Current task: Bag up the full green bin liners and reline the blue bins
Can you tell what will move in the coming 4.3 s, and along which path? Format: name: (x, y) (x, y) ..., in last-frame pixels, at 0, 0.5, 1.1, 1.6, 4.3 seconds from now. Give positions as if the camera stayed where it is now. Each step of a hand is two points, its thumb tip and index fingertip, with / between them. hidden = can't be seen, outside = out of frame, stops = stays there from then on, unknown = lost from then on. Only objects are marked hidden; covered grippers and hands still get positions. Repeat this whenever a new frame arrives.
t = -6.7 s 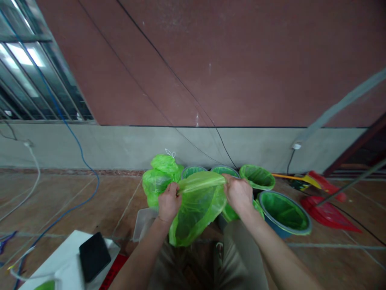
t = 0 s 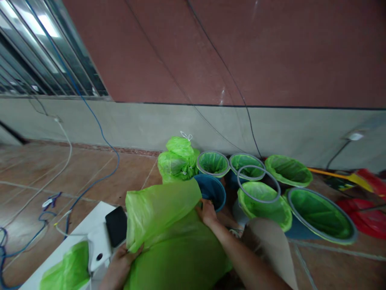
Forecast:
green plastic bin liner: (172, 234) (177, 237) (214, 237) (211, 208) (199, 193)
left hand: (150, 245)/(147, 243) (149, 245)/(148, 236) (161, 216)/(157, 207) (159, 204)/(159, 193) (192, 179)/(190, 177)
right hand: (197, 208)/(198, 204) (205, 205)/(204, 207) (252, 199)/(249, 188) (278, 194)/(270, 186) (215, 193)/(214, 190)

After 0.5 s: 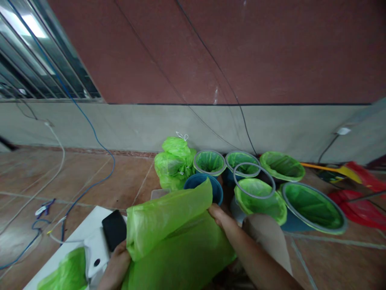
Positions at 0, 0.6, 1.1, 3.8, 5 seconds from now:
green plastic bin liner: (175, 238) (210, 235) (206, 207) (196, 193) (207, 198)
left hand: (147, 247)/(145, 239) (157, 218)/(153, 209) (155, 206)/(154, 195) (188, 179)/(186, 177) (193, 192)/(197, 192)
right hand: (202, 204)/(201, 207) (247, 196)/(244, 185) (270, 190)/(262, 182) (211, 191)/(211, 189) (223, 200)/(218, 188)

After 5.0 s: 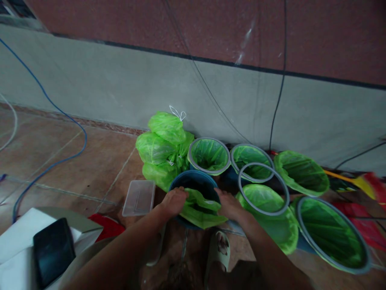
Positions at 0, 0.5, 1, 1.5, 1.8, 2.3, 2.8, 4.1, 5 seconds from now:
left hand: (181, 201)/(186, 200) (178, 223)/(181, 221) (189, 188)/(189, 176) (186, 182)/(188, 180) (189, 185)/(190, 182) (187, 182)/(191, 182) (193, 187)/(193, 189) (181, 177)/(182, 179) (190, 181)/(191, 183)
right hand: (219, 215)/(215, 193) (216, 186)/(212, 186) (212, 185)/(208, 185) (213, 190)/(210, 190) (210, 194)/(208, 181) (214, 193)/(211, 189) (211, 186)/(207, 186) (216, 188)/(218, 181) (206, 183)/(211, 182)

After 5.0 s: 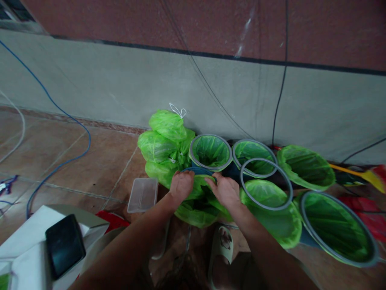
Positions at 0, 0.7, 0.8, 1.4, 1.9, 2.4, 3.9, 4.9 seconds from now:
green plastic bin liner: (202, 203) (211, 200) (211, 200) (210, 202) (199, 205) (202, 205) (205, 201) (207, 200)
left hand: (191, 178)/(192, 179) (182, 171)/(182, 173) (183, 172)/(184, 173) (190, 183)/(192, 177) (185, 179)/(189, 175) (189, 184)/(193, 178) (184, 174)/(187, 174) (185, 180)/(183, 175)
right hand: (207, 180)/(212, 178) (230, 180)/(229, 181) (226, 185)/(229, 177) (219, 175)/(215, 171) (218, 189)/(220, 174) (217, 179)/(215, 181) (217, 176)/(215, 179) (220, 172)/(215, 172)

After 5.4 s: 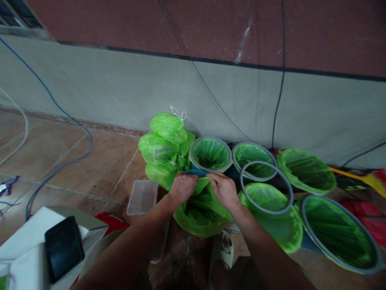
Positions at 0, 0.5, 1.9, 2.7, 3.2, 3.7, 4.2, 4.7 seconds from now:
green plastic bin liner: (202, 209) (206, 205) (210, 205) (205, 208) (203, 209) (197, 207) (195, 201) (192, 208)
left hand: (196, 181)/(196, 184) (191, 179)/(189, 184) (183, 172)/(184, 173) (186, 175)/(188, 175) (188, 174)/(188, 175) (183, 175)/(184, 176) (184, 171)/(181, 174) (176, 180)/(175, 185)
right hand: (210, 179)/(204, 178) (219, 175)/(214, 174) (229, 173)/(226, 171) (227, 175)/(223, 173) (220, 178)/(217, 180) (225, 182)/(223, 178) (219, 181)/(217, 182) (214, 182)/(213, 183)

